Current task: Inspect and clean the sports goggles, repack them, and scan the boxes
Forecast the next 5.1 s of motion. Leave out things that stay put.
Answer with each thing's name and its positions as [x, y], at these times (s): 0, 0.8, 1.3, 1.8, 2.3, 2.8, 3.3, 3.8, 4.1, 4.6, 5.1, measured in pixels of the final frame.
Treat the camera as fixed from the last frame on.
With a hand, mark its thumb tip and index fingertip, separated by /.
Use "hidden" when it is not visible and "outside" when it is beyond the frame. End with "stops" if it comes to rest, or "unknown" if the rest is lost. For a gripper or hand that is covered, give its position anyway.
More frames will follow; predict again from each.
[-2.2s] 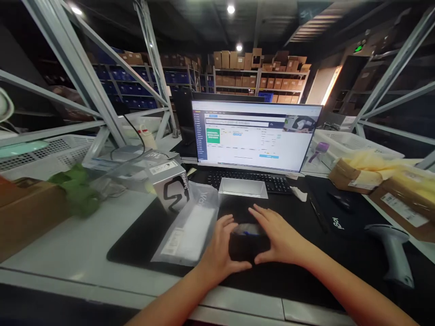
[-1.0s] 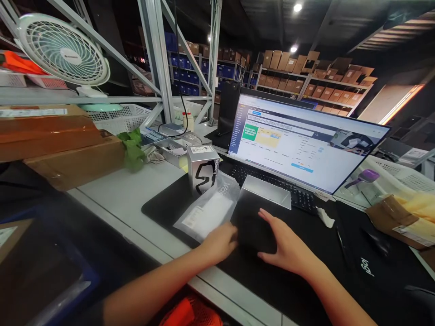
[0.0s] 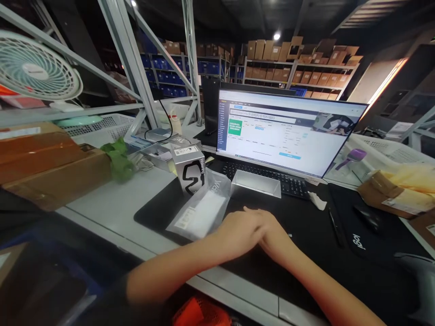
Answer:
black zip goggles case: [250, 237] [273, 235] [250, 218] [263, 229] [248, 198] [312, 175] [274, 195] [271, 207] [273, 207] [270, 204] [291, 212]
silver open box tray: [257, 184] [257, 184] [257, 184] [257, 184] [257, 184] [257, 184] [257, 184] [270, 210] [273, 211] [268, 213] [283, 220]
silver box sleeve with goggles print: [190, 168] [190, 168] [190, 168] [190, 168] [190, 168] [190, 168] [190, 168] [190, 168] [190, 168] [181, 159] [214, 179]
left hand: [269, 232]/[263, 237] [261, 248]/[263, 220] [250, 242]/[240, 198] [243, 249]/[259, 210] [249, 211]/[257, 187] [239, 194]/[240, 193] [247, 220]/[245, 221] [244, 216]/[252, 207] [217, 176]/[206, 156] [185, 163]/[163, 148] [199, 168]/[207, 171]
right hand: [251, 229]/[241, 215] [307, 229]/[296, 222] [274, 229]/[265, 231] [267, 191]/[262, 202] [253, 208]/[261, 176] [327, 172]/[356, 149] [282, 185]/[300, 174] [285, 210]/[289, 198] [301, 209]/[308, 196] [281, 227]/[292, 202] [292, 240]/[321, 215]

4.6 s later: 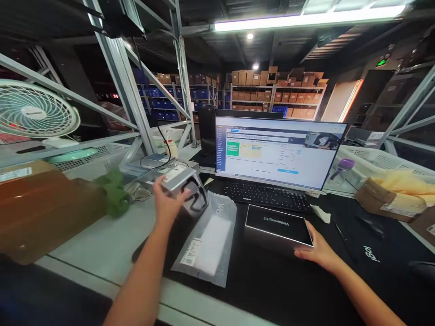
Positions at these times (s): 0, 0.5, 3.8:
black zip goggles case: [279, 224] [303, 231] hidden
silver open box tray: [279, 234] [296, 241] hidden
silver box sleeve with goggles print: [185, 187] [220, 204] [207, 186]
grey handheld barcode scanner: [423, 271] [423, 271] [250, 280]
left hand: [190, 191]/[167, 178] [204, 195]/[212, 197] [212, 206]/[183, 187]
right hand: [296, 249]/[300, 219] [311, 264]/[333, 231] [243, 314]/[246, 302]

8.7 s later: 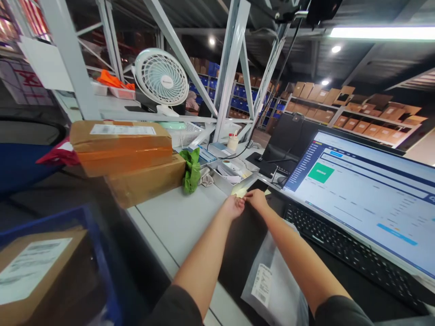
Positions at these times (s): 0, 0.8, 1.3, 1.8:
yellow sticker sheet: [239, 192] [240, 193] [243, 192] [252, 193]
left hand: [239, 190]/[243, 193] [241, 192]/[245, 197] [242, 189]/[246, 195] [259, 195]/[251, 187]
right hand: [242, 197]/[245, 197] [243, 198]/[245, 198] [246, 194]/[248, 193] [309, 170]/[309, 170]

